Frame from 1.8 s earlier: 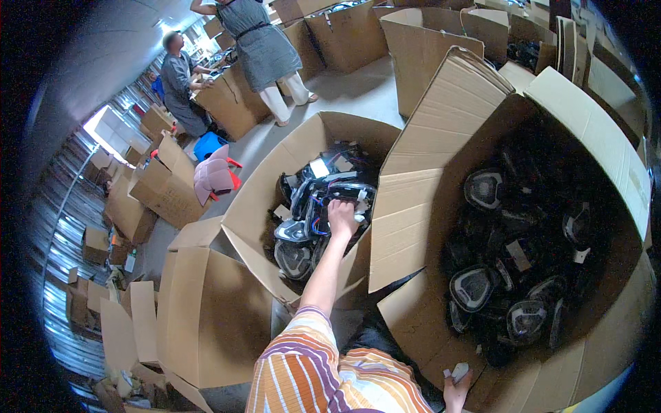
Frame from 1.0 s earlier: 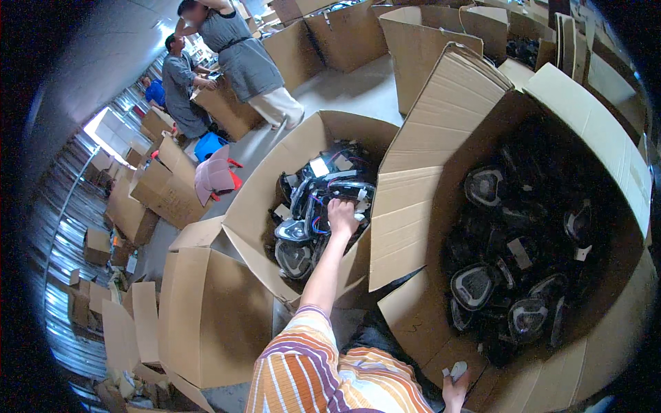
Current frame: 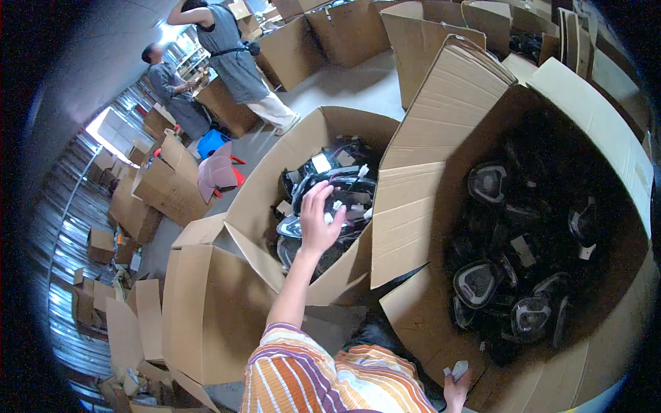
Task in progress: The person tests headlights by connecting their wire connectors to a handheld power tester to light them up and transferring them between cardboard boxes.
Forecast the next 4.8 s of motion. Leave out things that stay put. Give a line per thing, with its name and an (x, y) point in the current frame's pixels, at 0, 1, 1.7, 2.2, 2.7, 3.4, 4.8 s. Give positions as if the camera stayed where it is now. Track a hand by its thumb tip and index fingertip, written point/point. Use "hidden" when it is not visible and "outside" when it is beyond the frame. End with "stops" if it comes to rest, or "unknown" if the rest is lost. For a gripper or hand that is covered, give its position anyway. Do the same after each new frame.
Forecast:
left hand: (343, 208)/(336, 191) outside outside (478, 319)/(473, 324) (441, 322)/(438, 317) (430, 343)/(426, 339) (431, 341)/(428, 338)

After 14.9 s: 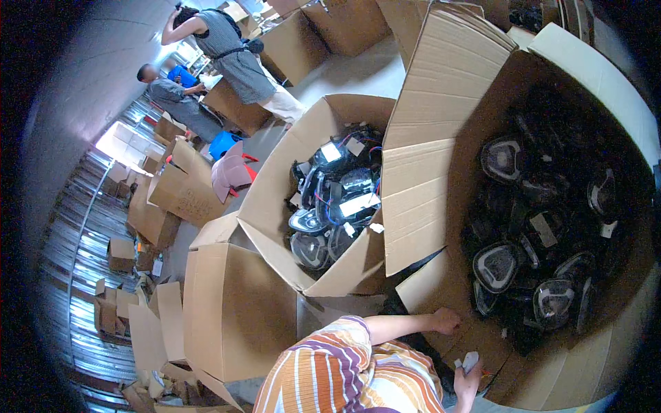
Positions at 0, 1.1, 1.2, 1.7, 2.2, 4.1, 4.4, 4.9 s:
handheld power tester: (470, 361) (465, 363) (464, 365) (465, 374) (473, 386) (494, 391) stops
left hand: (451, 334)/(453, 324) (456, 332)/(453, 328) (458, 330)/(455, 326) (491, 326)/(496, 324) (493, 326)/(493, 324) (473, 359)/(497, 358) (474, 362)/(498, 360) (478, 370)/(497, 368)
right hand: (460, 369)/(480, 356) (457, 371)/(470, 362) (457, 371)/(469, 365) (457, 383)/(470, 372) (464, 389)/(476, 379) (480, 389)/(492, 382) (477, 389)/(489, 384) (486, 397)/(494, 385)

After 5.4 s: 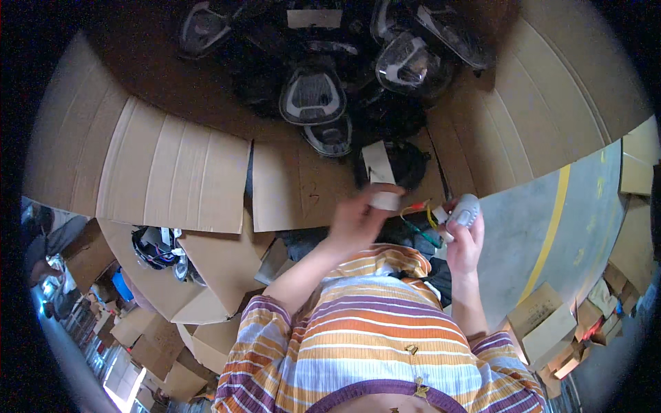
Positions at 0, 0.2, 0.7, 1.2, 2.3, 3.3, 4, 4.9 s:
handheld power tester: (464, 214) (457, 214) (458, 211) (467, 206) (437, 216) (437, 220) (431, 215) (433, 225)
black headlight with wire connector: (390, 166) (354, 182) (307, 181) (315, 182) hidden (272, 143) (293, 143) (311, 150)
black headlight with wire connector: (312, 94) (312, 94) (312, 94) (317, 95) (288, 120) (309, 77) (333, 111) (370, 141)
left hand: (383, 203)/(392, 192) (294, 143)/(314, 139) (278, 88)/(275, 92) (325, 110)/(323, 102) (323, 159)/(318, 137) (355, 106)/(364, 96) (367, 185)/(367, 180) (385, 238)/(392, 230)
right hand: (453, 222)/(455, 204) (443, 226)/(454, 201) (440, 221)/(457, 197) (447, 214)/(464, 191) (421, 230)/(432, 201) (419, 232)/(430, 205) (412, 231)/(421, 199) (421, 247)/(423, 208)

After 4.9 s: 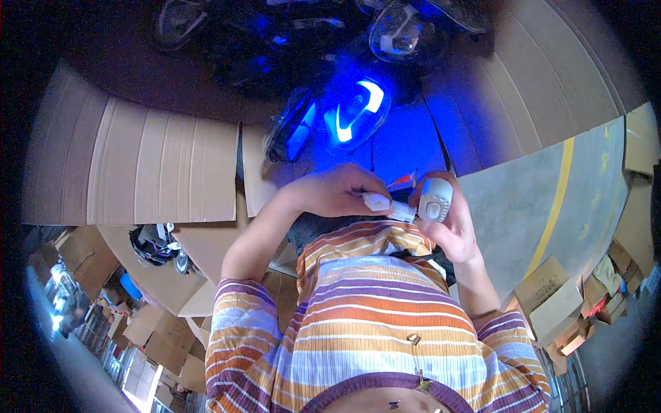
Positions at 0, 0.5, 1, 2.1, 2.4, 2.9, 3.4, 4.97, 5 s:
handheld power tester: (434, 200) (437, 194) (467, 185) (452, 188) (438, 183) (432, 203) (453, 210) (444, 195) (444, 195)
black headlight with wire connector: (293, 127) (288, 128) (301, 160) (270, 101) (261, 111) (226, 153) (280, 153) (291, 134) (292, 134)
black headlight with wire connector: (356, 110) (357, 108) (350, 187) (335, 109) (313, 103) (306, 148) (332, 147) (343, 140) (344, 140)
black headlight with wire connector: (294, 3) (294, 3) (294, 3) (291, 2) (293, 42) (272, 87) (353, 110) (370, 113) (371, 113)
left hand: (381, 217)/(389, 207) (383, 217)/(393, 204) (232, 104)/(279, 82) (267, 20)/(276, 16) (249, 50)/(255, 53) (276, 142)/(252, 105) (376, 202)/(393, 164) (369, 177)/(393, 151) (369, 177)/(393, 152)
right hand: (421, 224)/(422, 182) (441, 199)/(430, 177) (455, 201)/(459, 167) (439, 207)/(441, 177) (429, 206)/(431, 173) (415, 222)/(421, 190) (427, 234)/(438, 188) (421, 212)/(435, 188) (420, 213)/(434, 187)

